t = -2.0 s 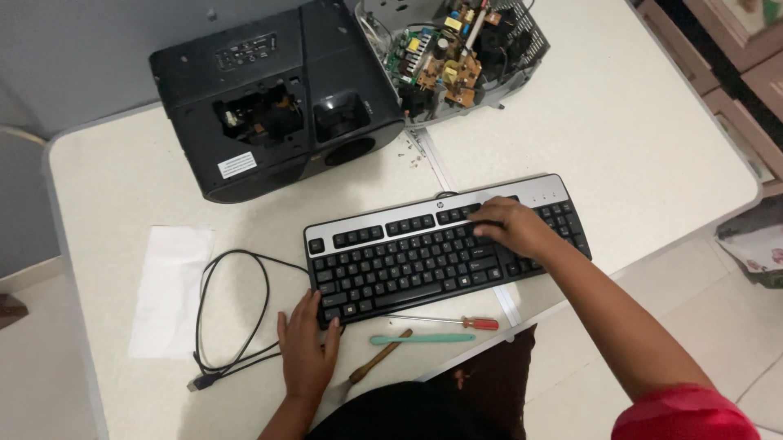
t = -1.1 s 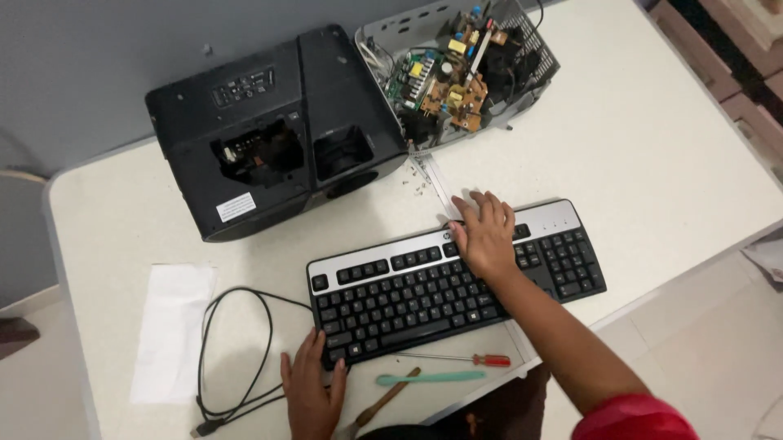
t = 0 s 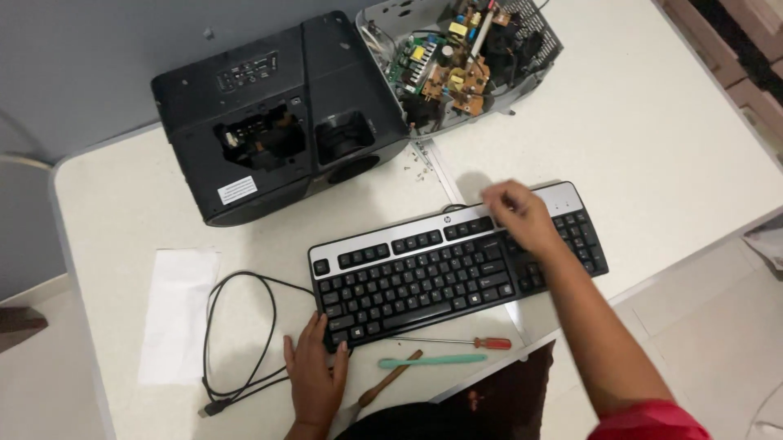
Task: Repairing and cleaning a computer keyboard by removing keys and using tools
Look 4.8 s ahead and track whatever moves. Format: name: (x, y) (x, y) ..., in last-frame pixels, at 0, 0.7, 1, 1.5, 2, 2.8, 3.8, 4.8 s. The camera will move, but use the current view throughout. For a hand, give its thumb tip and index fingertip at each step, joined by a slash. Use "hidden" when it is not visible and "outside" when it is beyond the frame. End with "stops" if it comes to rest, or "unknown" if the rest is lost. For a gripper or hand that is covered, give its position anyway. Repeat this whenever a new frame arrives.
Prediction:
left hand: (341, 344)/(324, 317) (494, 292)/(471, 217) (480, 301)/(470, 224) (479, 248)/(477, 237) (477, 244)/(476, 234) (488, 252)/(494, 229) (478, 247)/(477, 240) (484, 251)/(482, 247)
right hand: (489, 202)/(483, 199) (488, 250)/(485, 235) (494, 239)/(490, 229) (489, 245)/(485, 235) (487, 243)/(484, 234) (500, 240)/(495, 240) (493, 245)/(489, 237) (495, 250)/(493, 250)

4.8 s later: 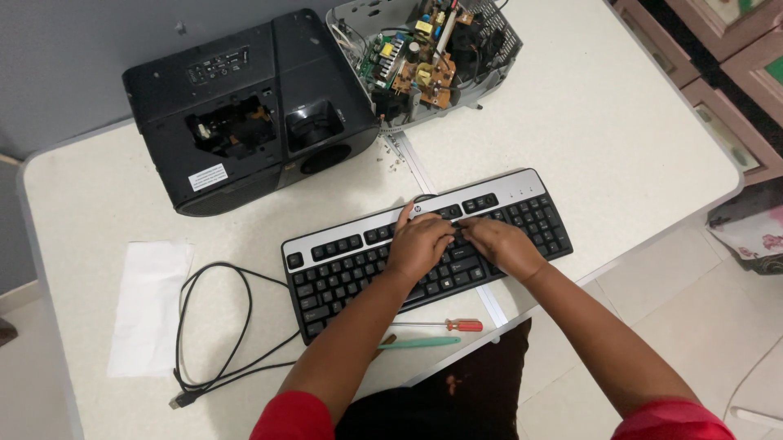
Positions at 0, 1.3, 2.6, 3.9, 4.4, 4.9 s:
red-handled screwdriver: (442, 324) (442, 324) (442, 324) (397, 314) (360, 313) (360, 297)
left hand: (453, 236)/(451, 232) (455, 241)/(451, 232) (315, 335)/(297, 308) (307, 311)/(293, 285) (308, 311)/(297, 288) (308, 312)/(298, 288)
right hand: (464, 235)/(462, 235) (467, 232)/(456, 232) (479, 258)/(463, 227) (419, 328)/(419, 324) (383, 322)/(374, 317) (378, 302)/(367, 301)

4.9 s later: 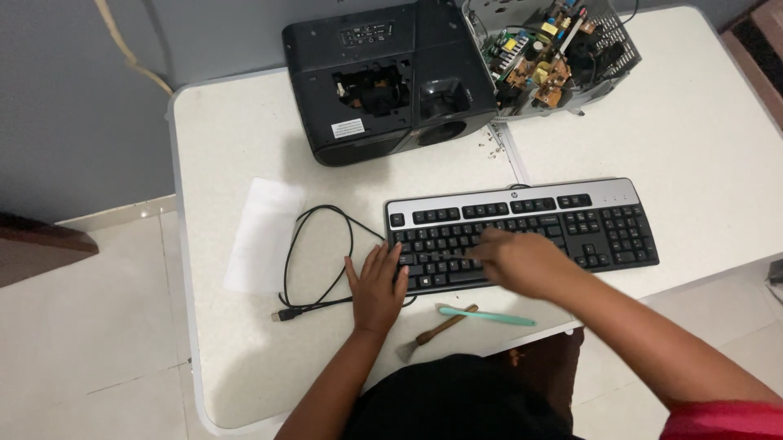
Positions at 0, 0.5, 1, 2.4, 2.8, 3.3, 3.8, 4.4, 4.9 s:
red-handled screwdriver: (467, 257) (471, 271) (467, 262) (465, 258) (463, 270) (470, 284) (460, 259) stops
left hand: (405, 267)/(399, 244) (404, 267)/(400, 244) (405, 268)/(400, 245) (404, 268)/(399, 249) (406, 269)/(401, 260) stops
right hand: (487, 263)/(473, 262) (485, 280)/(473, 269) (480, 269)/(469, 261) (481, 267)/(470, 256) (481, 281)/(468, 271) (491, 293)/(476, 282) (490, 266)/(472, 265) (482, 270)/(467, 261) (480, 266)/(461, 259)

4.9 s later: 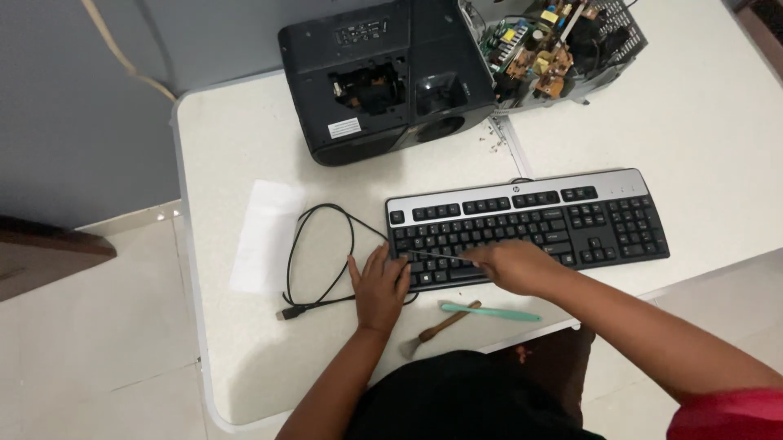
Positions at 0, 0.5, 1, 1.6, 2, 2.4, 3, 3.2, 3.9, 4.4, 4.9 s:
red-handled screwdriver: (459, 258) (451, 274) (429, 264) (450, 275) (452, 276) (468, 279) (474, 277) (478, 276) (474, 273) (465, 245) (472, 249)
teal toothbrush: (491, 312) (491, 312) (494, 284) (477, 286) stops
rectangular black keycap: hidden hidden hidden (399, 243) (402, 240) (380, 204) (405, 179) stops
left hand: (407, 267)/(404, 260) (408, 265)/(403, 259) (407, 268)/(404, 260) (405, 268)/(401, 256) (415, 251)/(415, 233) (389, 206)/(384, 199) (417, 186)/(413, 186) (386, 217)/(384, 200) (410, 242)/(408, 222) (413, 245)/(416, 229) (413, 245)/(417, 230)
right hand: (480, 264)/(462, 257) (473, 286)/(451, 273) (448, 299)/(433, 262) (466, 302)/(457, 272) (467, 300)/(458, 271) (480, 306)/(474, 280) (482, 306)/(477, 284) (486, 300)/(479, 282) (488, 295)/(481, 283) (491, 251)/(480, 254) (496, 258)/(479, 249)

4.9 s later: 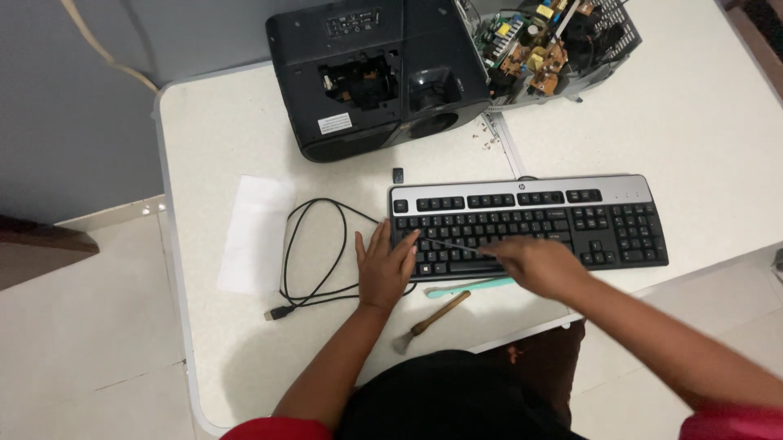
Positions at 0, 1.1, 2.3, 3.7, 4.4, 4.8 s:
red-handled screwdriver: (477, 251) (475, 258) (477, 267) (488, 261) stops
small black keycap: hidden (417, 232) (403, 202) (418, 171) stops
left hand: (412, 247)/(417, 232) (412, 248)/(418, 230) (412, 205)/(409, 192) (425, 250)/(429, 230) (426, 253)/(436, 238) (425, 254)/(436, 239)
right hand: (503, 260)/(484, 251) (499, 272)/(478, 257) (494, 290)/(479, 276) (524, 275)/(500, 268) (521, 264)/(498, 253) (515, 267)/(495, 259)

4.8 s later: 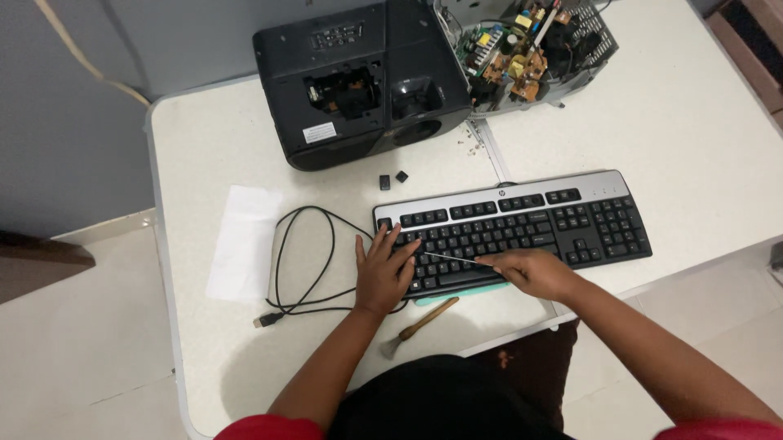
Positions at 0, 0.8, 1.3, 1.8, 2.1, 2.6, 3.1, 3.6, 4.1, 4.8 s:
red-handled screwdriver: (475, 262) (475, 265) (469, 252) (466, 251) (464, 259) (448, 281) (451, 274) (467, 308) (463, 322) (470, 319)
wooden-handled brush: (420, 325) (420, 325) (420, 325) (420, 325) (420, 325) (420, 325) (420, 325) (420, 325) (420, 325) (461, 274)
small black keycap: hidden hidden hidden (415, 250) (415, 250) (415, 250) (414, 250) (418, 190) (409, 183) (409, 183)
left hand: (411, 257)/(421, 242) (412, 257)/(422, 240) (420, 258)/(421, 241) (420, 258)/(421, 240) (421, 258)/(420, 241) (421, 261)/(421, 240) (420, 257)/(419, 246) (412, 199)/(416, 185) (389, 211)/(385, 195) (381, 275)/(374, 257)
right hand: (499, 268)/(479, 260) (499, 272)/(477, 264) (491, 260)/(479, 252) (485, 254)/(472, 252) (490, 268)/(468, 262) (488, 327)/(452, 281) (483, 305)/(455, 273) (488, 329)/(473, 310) (472, 328)/(462, 312) (493, 287)/(496, 273)

